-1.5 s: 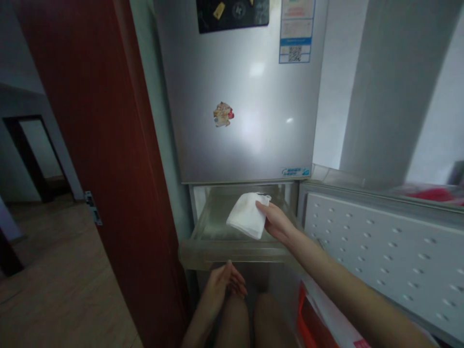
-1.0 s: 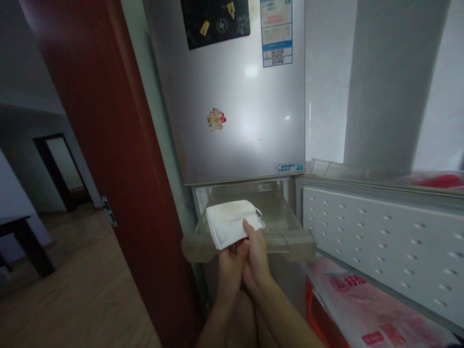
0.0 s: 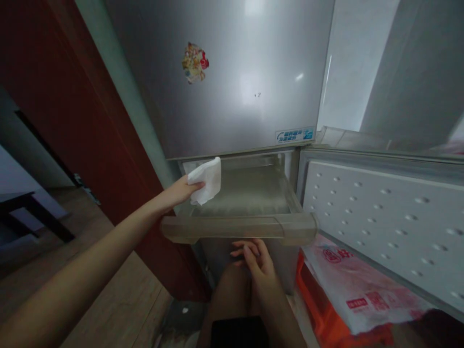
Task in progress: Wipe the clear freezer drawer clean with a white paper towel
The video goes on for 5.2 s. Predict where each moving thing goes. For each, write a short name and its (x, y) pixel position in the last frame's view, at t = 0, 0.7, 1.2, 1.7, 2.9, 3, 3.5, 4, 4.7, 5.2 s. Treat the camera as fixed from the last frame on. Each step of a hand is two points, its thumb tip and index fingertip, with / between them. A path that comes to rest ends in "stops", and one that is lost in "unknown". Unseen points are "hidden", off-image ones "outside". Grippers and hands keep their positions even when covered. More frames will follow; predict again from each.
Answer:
white paper towel: (206, 182) (291, 206) (252, 210) (205, 214) (198, 209) (206, 210) (280, 217) (208, 211) (272, 209) (211, 210)
left hand: (206, 184)/(209, 183) (291, 216)/(293, 221) (254, 220)/(254, 227) (216, 221)/(215, 221) (211, 217)/(213, 220) (219, 217)/(219, 221) (284, 214)/(271, 224) (221, 218)/(220, 223) (279, 213)/(276, 224) (219, 218)/(218, 221)
right hand: (245, 246)/(242, 241) (250, 230)/(244, 227) (250, 230)/(243, 232) (250, 231)/(243, 233) (250, 231)/(242, 234) (249, 231)/(241, 234) (246, 234)/(239, 239) (257, 248)/(243, 248) (276, 245)/(301, 227) (276, 244)/(300, 227)

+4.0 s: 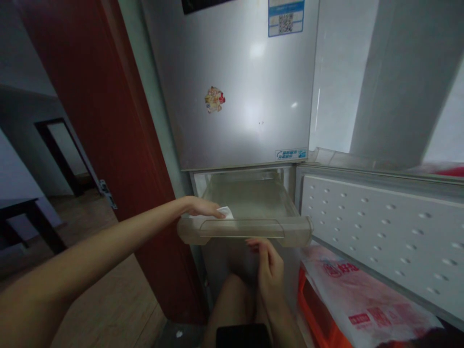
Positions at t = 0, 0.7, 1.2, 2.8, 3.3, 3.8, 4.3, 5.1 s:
white paper towel: (218, 215) (273, 214) (221, 214) (221, 213) (274, 210) (231, 210) (231, 211) (281, 216)
left hand: (229, 220)/(228, 226) (279, 217)/(277, 227) (228, 220)/(226, 224) (231, 216)/(229, 220) (282, 211)/(274, 224) (241, 212)/(234, 222) (232, 214)/(226, 221) (281, 215)/(270, 226)
right hand: (262, 243)/(250, 245) (278, 243)/(298, 227) stops

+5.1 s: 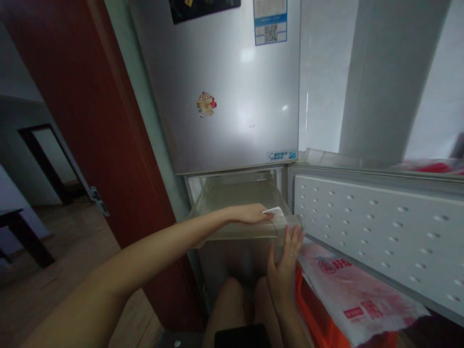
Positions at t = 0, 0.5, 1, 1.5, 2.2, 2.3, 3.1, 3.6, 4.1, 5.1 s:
white paper towel: (273, 216) (244, 215) (222, 217) (274, 217) (239, 213) (237, 212) (237, 207) (237, 210) (240, 209) (245, 214)
left hand: (273, 215)/(264, 226) (246, 216)/(236, 228) (227, 219)/(216, 230) (272, 218)/(264, 224) (246, 212)/(235, 220) (243, 210)/(233, 219) (232, 214)/(247, 197) (235, 211)/(237, 209) (237, 207)/(233, 207) (244, 216)/(238, 218)

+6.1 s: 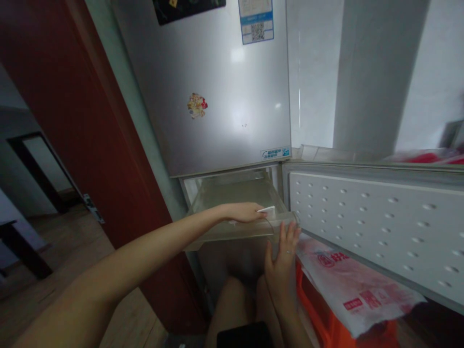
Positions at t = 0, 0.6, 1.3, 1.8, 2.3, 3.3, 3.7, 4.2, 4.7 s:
white paper towel: (265, 214) (219, 216) (262, 212) (232, 215) (210, 218) (208, 217) (220, 217) (265, 214) (216, 216)
left hand: (267, 215)/(263, 224) (225, 220)/(216, 228) (264, 213)/(254, 222) (237, 217)/(231, 228) (217, 219)/(208, 229) (218, 217)/(210, 228) (233, 219)/(225, 230) (274, 211)/(271, 223) (223, 218)/(220, 227)

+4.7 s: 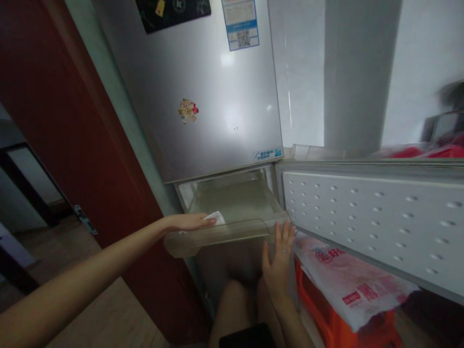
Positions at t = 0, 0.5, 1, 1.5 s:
white paper towel: (212, 219) (239, 216) (253, 213) (210, 217)
left hand: (219, 221)/(217, 231) (246, 217)/(238, 229) (257, 212)/(250, 225) (216, 211)/(212, 221)

